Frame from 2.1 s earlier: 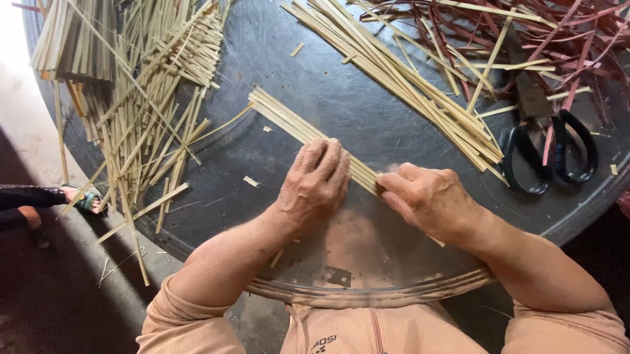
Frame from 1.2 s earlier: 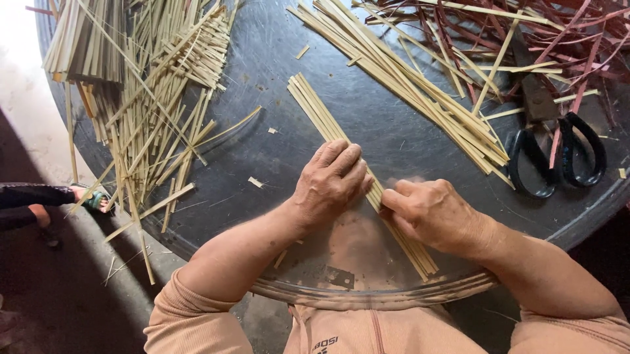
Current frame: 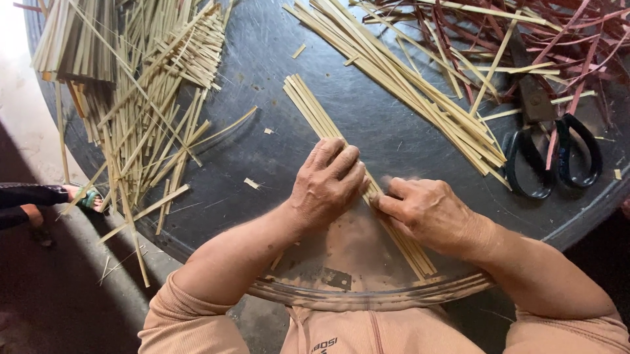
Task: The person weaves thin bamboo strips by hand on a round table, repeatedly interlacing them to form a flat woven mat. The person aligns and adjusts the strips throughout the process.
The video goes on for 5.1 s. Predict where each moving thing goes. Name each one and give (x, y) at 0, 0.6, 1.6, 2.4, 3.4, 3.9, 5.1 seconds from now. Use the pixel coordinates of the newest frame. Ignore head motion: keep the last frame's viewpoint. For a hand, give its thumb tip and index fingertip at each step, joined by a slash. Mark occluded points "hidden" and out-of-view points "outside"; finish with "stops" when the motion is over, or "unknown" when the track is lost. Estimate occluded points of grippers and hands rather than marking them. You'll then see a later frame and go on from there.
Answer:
bundle of flat bamboo strips: (360, 177) (358, 177) (341, 169) (338, 167) (336, 163) stops
left hand: (369, 170)/(364, 164) (367, 171)/(362, 163) (351, 164)/(344, 164) (349, 166)/(342, 162) (339, 154)/(327, 129) (334, 148)/(323, 125) (340, 152)/(330, 141)
right hand: (380, 212)/(382, 206) (377, 213)/(381, 206) (378, 212)/(360, 195) (356, 210)/(347, 202) (355, 211)/(364, 206) (358, 213)/(360, 206) (363, 209)/(348, 201)

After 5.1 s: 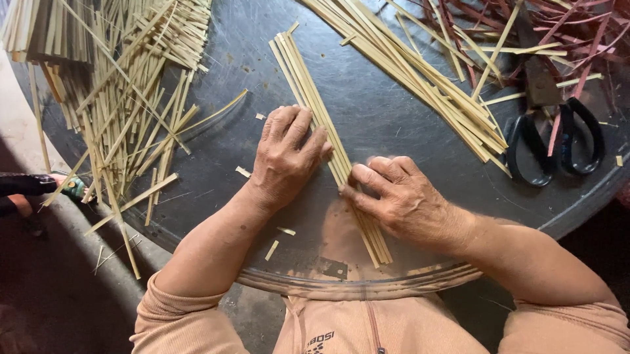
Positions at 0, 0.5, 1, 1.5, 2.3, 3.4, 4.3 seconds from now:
single thin bamboo strip: hidden hidden hidden hidden (420, 34) (383, 42) (354, 74)
pile of long bamboo strips: (404, 65) (404, 65) (402, 58) (422, 40) (421, 37) (408, 50) (408, 50)
left hand: (335, 139)/(325, 127) (346, 172)/(348, 157) (337, 171)/(346, 161) (333, 181)/(348, 161) (331, 171)/(347, 160) stops
right hand: (359, 198)/(343, 190) (357, 202)/(347, 191) (396, 66)/(391, 74) (426, 34)/(400, 6) (410, 22)/(405, 23) (382, 40)/(361, 35) (351, 69)/(335, 74)

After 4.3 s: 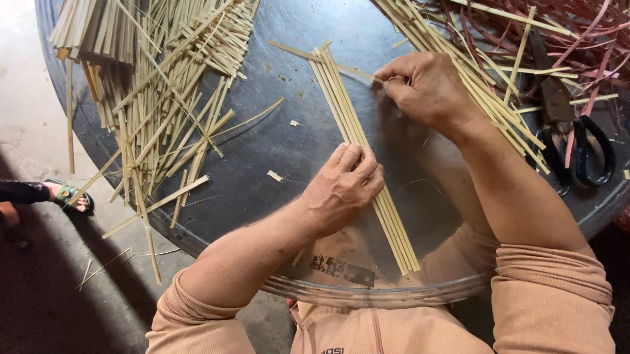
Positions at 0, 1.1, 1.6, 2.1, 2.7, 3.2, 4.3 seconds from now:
single thin bamboo strip: (392, 84) (372, 77) (359, 62) (351, 59) (346, 45) (345, 65) (345, 71)
right hand: (390, 79)/(373, 84) (355, 77)/(342, 72) (341, 62)/(303, 56) (334, 65)/(302, 63) (329, 58)/(316, 50) (320, 73)/(317, 65) (335, 99)/(358, 93)

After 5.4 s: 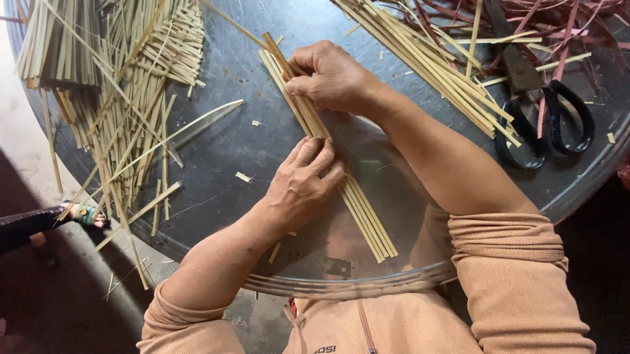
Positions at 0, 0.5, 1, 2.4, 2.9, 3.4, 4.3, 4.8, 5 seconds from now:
single thin bamboo strip: (305, 76) (308, 70) (311, 67) (322, 52) (323, 54) (327, 56) stops
left hand: (333, 161)/(338, 162) (335, 163)/(344, 158) (342, 163)/(344, 156) (342, 162)/(344, 152) stops
right hand: (292, 87)/(314, 82) (296, 81)/(297, 65) (298, 90)/(305, 66) (325, 44)/(312, 48) (328, 49)/(316, 39) (331, 50)/(319, 46) (326, 52)/(315, 48) (328, 51)/(321, 51) (327, 53)/(321, 52)

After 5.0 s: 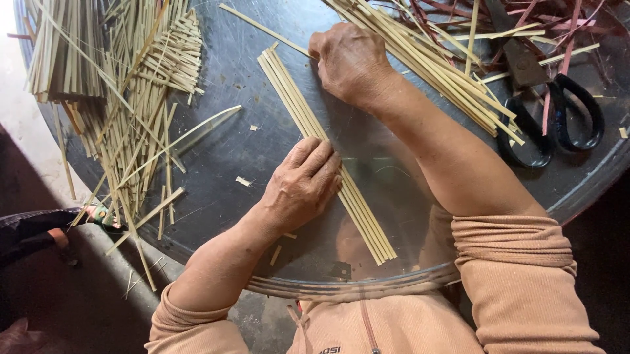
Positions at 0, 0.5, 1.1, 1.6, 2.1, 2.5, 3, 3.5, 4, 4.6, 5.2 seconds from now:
bundle of flat bamboo strips: (327, 156) (326, 157) (327, 159) (329, 157) (332, 151) (363, 137) (392, 124) (393, 123) (378, 117) (376, 120) (381, 117)
single thin bamboo strip: (322, 61) (334, 40) (327, 34) (316, 77) (318, 73) (342, 31) (351, 40) (354, 32) (342, 36) stops
pair of bamboo strips: hidden hidden hidden hidden hidden (326, 157) (324, 152) (279, 159) (274, 153) (281, 151) (294, 127)
left hand: (337, 169)/(340, 155) (337, 166)/(339, 158) (337, 166)/(340, 157) (333, 167)/(342, 157) (332, 161)/(331, 147) (326, 150)/(324, 136) (312, 132)/(303, 127) (282, 116)/(262, 106) (269, 118)/(264, 118) (275, 112)/(259, 94) (288, 88)/(273, 71)
right hand: (322, 56)/(317, 55) (350, 33)/(334, 44) (328, 34)/(316, 37) (292, 95)/(303, 71) (297, 89)/(305, 69) (333, 55)/(337, 44) (356, 50)/(351, 49) (358, 55)/(371, 45) (349, 52)/(351, 47) (344, 60)/(342, 50) (343, 49)/(337, 34)

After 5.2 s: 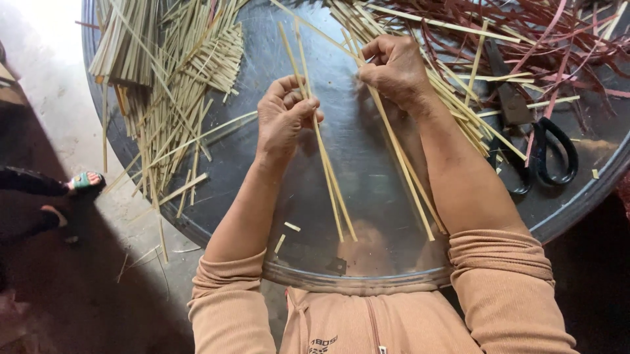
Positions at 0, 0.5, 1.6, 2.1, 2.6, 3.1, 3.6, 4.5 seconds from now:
single thin bamboo strip: (364, 62) (362, 57) (344, 53) (346, 58) (357, 40) (313, 102) (312, 107) (318, 103)
pair of bamboo strips: (317, 133) (325, 144) (332, 139) (330, 140) (328, 142) (290, 111) (297, 98) (285, 95)
left hand: (317, 99)/(306, 84) (327, 111)/(322, 93) (334, 117)/(331, 99) (335, 115)/(328, 102) (331, 113)/(331, 103) (264, 85)/(255, 83) (293, 91)/(289, 87) (285, 91)/(274, 82)
right hand: (366, 74)/(362, 62) (360, 83)/(356, 62) (342, 60)/(341, 65) (337, 71)/(361, 78) (354, 43)/(357, 57) (310, 122)/(315, 107) (320, 117)/(322, 119) (324, 112)/(314, 110)

